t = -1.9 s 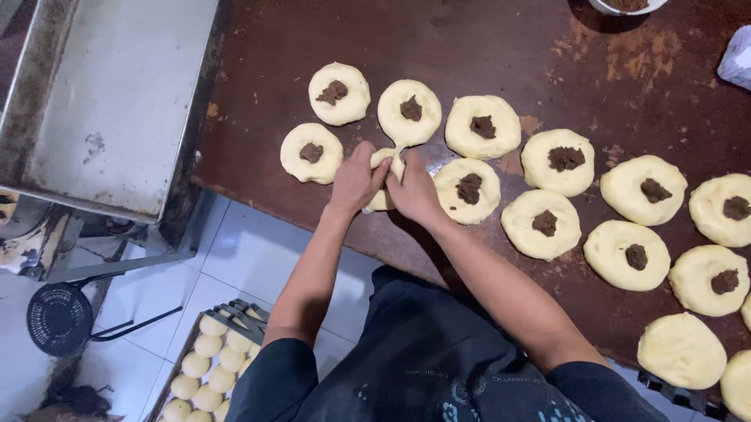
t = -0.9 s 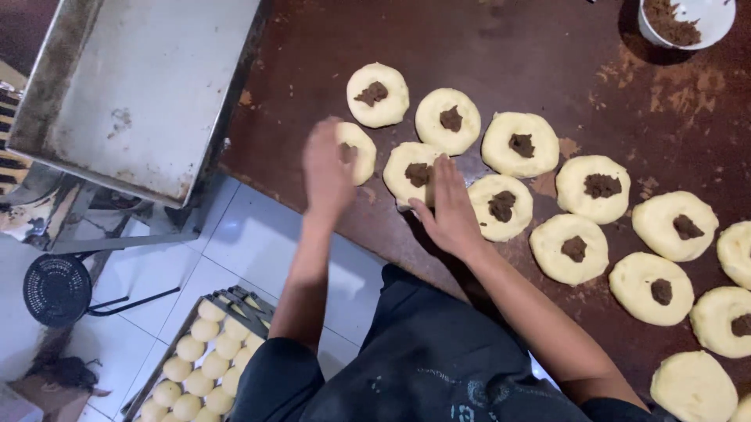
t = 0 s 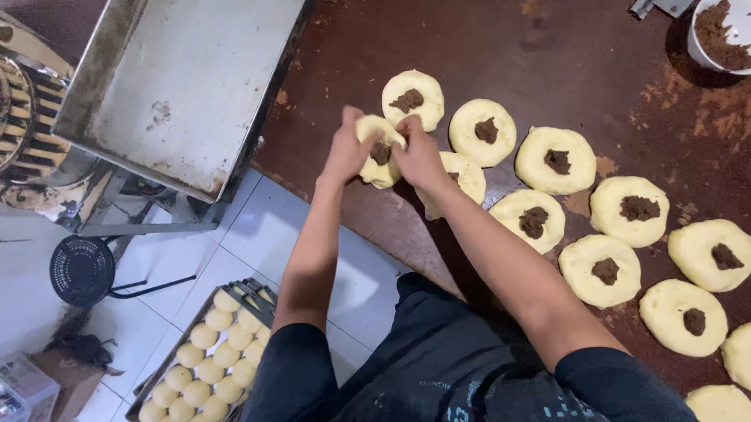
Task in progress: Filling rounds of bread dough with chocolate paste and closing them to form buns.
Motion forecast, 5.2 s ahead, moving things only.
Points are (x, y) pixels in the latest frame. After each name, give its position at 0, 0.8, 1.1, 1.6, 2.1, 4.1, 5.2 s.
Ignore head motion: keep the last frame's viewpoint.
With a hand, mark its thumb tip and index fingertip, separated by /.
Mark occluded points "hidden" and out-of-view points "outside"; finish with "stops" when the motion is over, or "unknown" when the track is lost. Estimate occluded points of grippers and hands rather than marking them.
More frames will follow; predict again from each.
chocolate-filled dough round: (380, 151) (420, 145) stops
left hand: (380, 132)/(362, 118) (408, 162)/(386, 111) (509, 206)/(483, 154) (692, 402)/(718, 343) outside outside (655, 373)/(667, 306)
right hand: (393, 145)/(398, 132) (525, 212)/(571, 171) (670, 311)/(724, 295) outside outside unknown

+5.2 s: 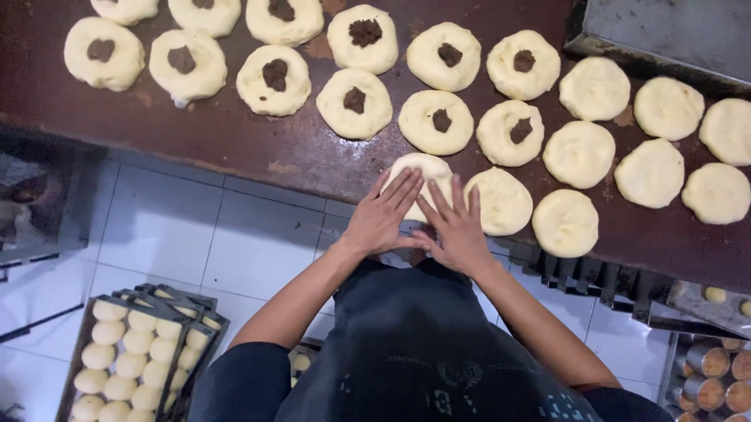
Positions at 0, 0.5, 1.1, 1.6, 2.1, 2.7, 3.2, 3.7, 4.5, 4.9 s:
left hand: (424, 247)/(419, 179) (426, 246)/(423, 167) (411, 271)/(421, 206) (421, 235)/(410, 179) (347, 213)/(338, 201) (346, 349)/(344, 355) (287, 341)/(282, 341) outside outside outside
right hand: (415, 232)/(422, 192) (408, 221)/(435, 172) (412, 253)/(437, 203) (494, 205)/(520, 172) (534, 175)/(541, 143) (521, 154)/(524, 128) (371, 236)/(364, 218) (329, 322)/(324, 307) (463, 302)/(454, 289) (461, 323)/(459, 311)

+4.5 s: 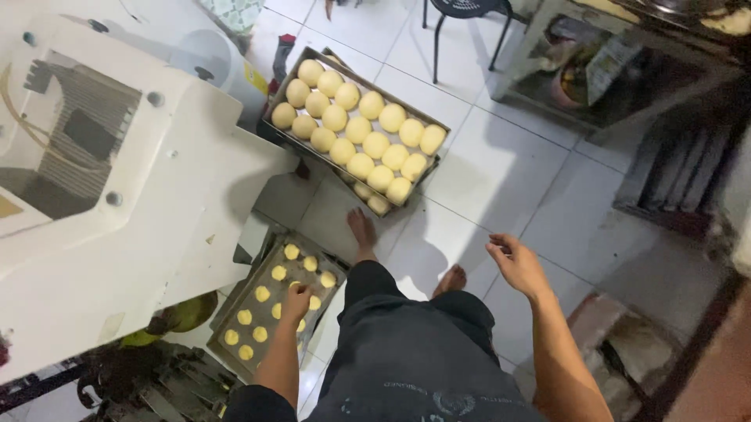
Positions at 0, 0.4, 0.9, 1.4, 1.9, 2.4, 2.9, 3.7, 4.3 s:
metal tray of dough balls: (356, 127) (356, 127) (267, 56) (280, 54) (296, 35) outside outside outside outside
plain dough ball: (317, 103) (317, 103) (317, 103) (232, 54) (236, 40) outside outside outside outside
plain dough ball: (304, 127) (304, 127) (304, 127) (225, 84) (232, 78) outside outside outside outside
plain dough ball: (283, 116) (283, 116) (283, 116) (205, 105) (212, 103) outside outside outside outside
left hand: (315, 285)/(309, 285) (290, 239)/(277, 239) (232, 134)/(202, 129) (207, 94)/(200, 99) (205, 84)/(205, 91) outside outside outside outside
right hand: (489, 247)/(492, 237) (456, 260)/(461, 257) (412, 183)/(435, 184) (412, 153)/(421, 157) (446, 121)/(456, 119) outside outside outside outside

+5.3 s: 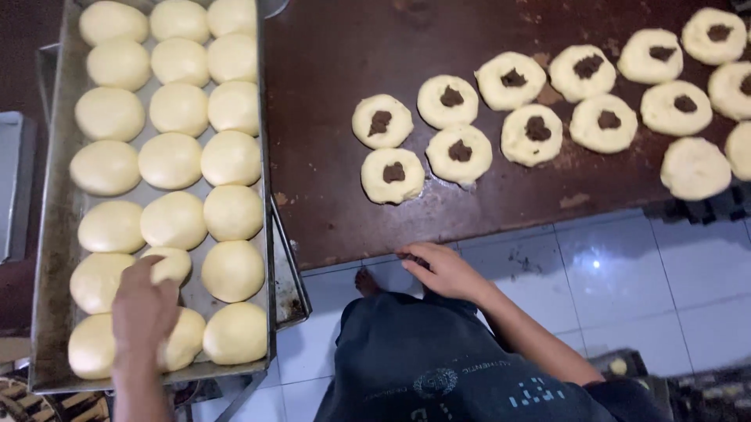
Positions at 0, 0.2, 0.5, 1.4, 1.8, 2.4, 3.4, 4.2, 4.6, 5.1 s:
chocolate-filled dough round: (381, 121) (381, 121) (381, 121) (381, 121) (381, 121) (381, 121) (372, 109) (368, 102) stops
chocolate-filled dough round: (448, 101) (448, 101) (448, 101) (448, 101) (448, 101) (448, 101) (448, 101) (435, 100) (439, 73) (431, 86)
plain dough ball: (165, 268) (83, 294) (124, 285) (403, 238) (395, 220) (398, 228) stops
left hand: (164, 282)/(154, 257) (98, 284)/(97, 262) (208, 316)/(198, 263) (399, 259)/(391, 226) (393, 270)/(390, 218) (347, 163)/(329, 147) (368, 116)/(348, 92) (432, 120)/(415, 102) (432, 85)/(411, 58) (428, 123)/(411, 96)
right hand: (406, 265)/(400, 250) (403, 269)/(396, 253) (409, 279)/(398, 244) (421, 246)/(403, 213) (413, 261)/(397, 222) (406, 146)/(411, 119) (370, 107)/(384, 91) (433, 109)/(446, 96) (431, 76)/(445, 58) (453, 115)/(460, 95)

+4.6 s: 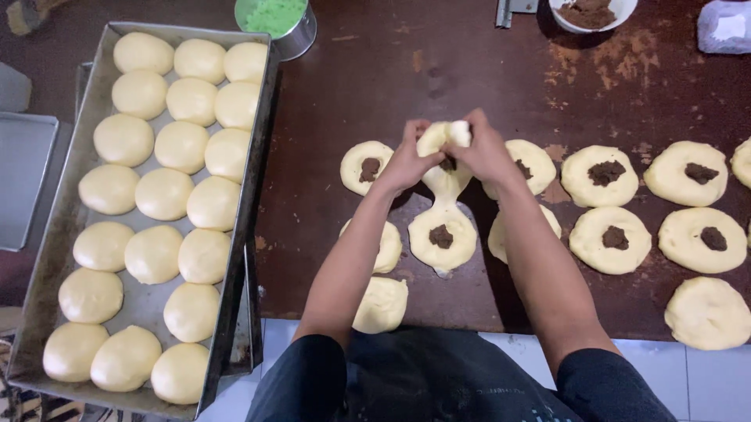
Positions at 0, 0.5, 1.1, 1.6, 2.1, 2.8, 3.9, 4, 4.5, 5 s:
chocolate-filled dough round: (445, 152) (438, 169) stops
plain dough ball: (380, 305) (380, 305) (380, 305) (380, 305) (380, 305) (379, 303) (381, 293) (381, 288) (375, 295) (373, 298)
left hand: (443, 156)/(426, 123) (433, 195)/(419, 164) (439, 220)/(424, 200) (384, 230)/(371, 201) (379, 238)/(363, 221) (382, 304)/(367, 278) (383, 351)/(376, 303) (383, 350)/(378, 305) (417, 312)/(406, 267) (412, 348)/(390, 287)
right hand: (443, 146)/(462, 127) (460, 192)/(472, 169) (449, 216)/(464, 207) (422, 236)/(440, 200) (383, 235)/(400, 222) (389, 297)/(402, 280) (385, 347)/(387, 301) (388, 338)/(386, 298) (452, 267)/(460, 265) (442, 299)/(439, 285)

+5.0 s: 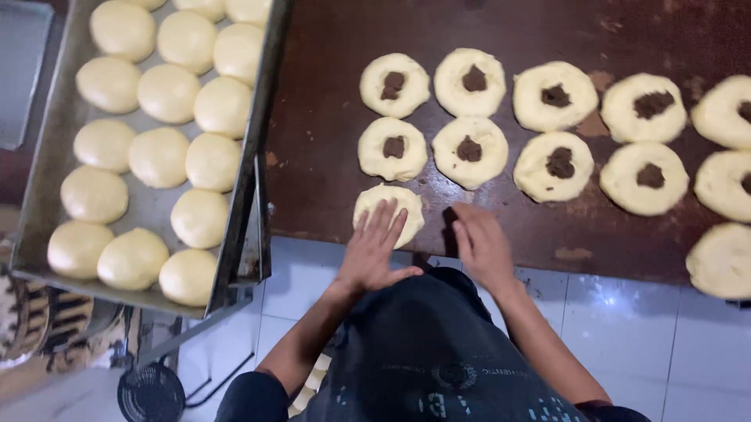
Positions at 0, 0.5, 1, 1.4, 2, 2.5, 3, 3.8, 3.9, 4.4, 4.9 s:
plain dough ball: (199, 218) (199, 218) (258, 199) (116, 235) (472, 236) (470, 211) (477, 224) (461, 247) stops
plain dough ball: (188, 277) (188, 277) (188, 277) (188, 277) (188, 277) (188, 277) (188, 277) (232, 271) (244, 262) (136, 209) (467, 288)
left hand: (420, 272)/(405, 210) (391, 286)/(381, 253) (259, 188)/(240, 179) (173, 225)/(110, 206) (427, 230)/(395, 181) (470, 284)/(465, 200) (468, 265)/(465, 194) (241, 260)/(229, 222) (248, 266)/(244, 221) (181, 236)/(130, 200) (459, 264)/(429, 240)
right hand: (459, 223)/(458, 210) (390, 232)/(384, 191) (348, 266)/(345, 225) (353, 284)/(349, 254) (478, 250)/(476, 219) (470, 248)/(479, 195) (463, 264)/(478, 213) (273, 271)/(250, 255) (264, 283)/(241, 267) (364, 293)/(356, 266) (482, 278)/(486, 246)

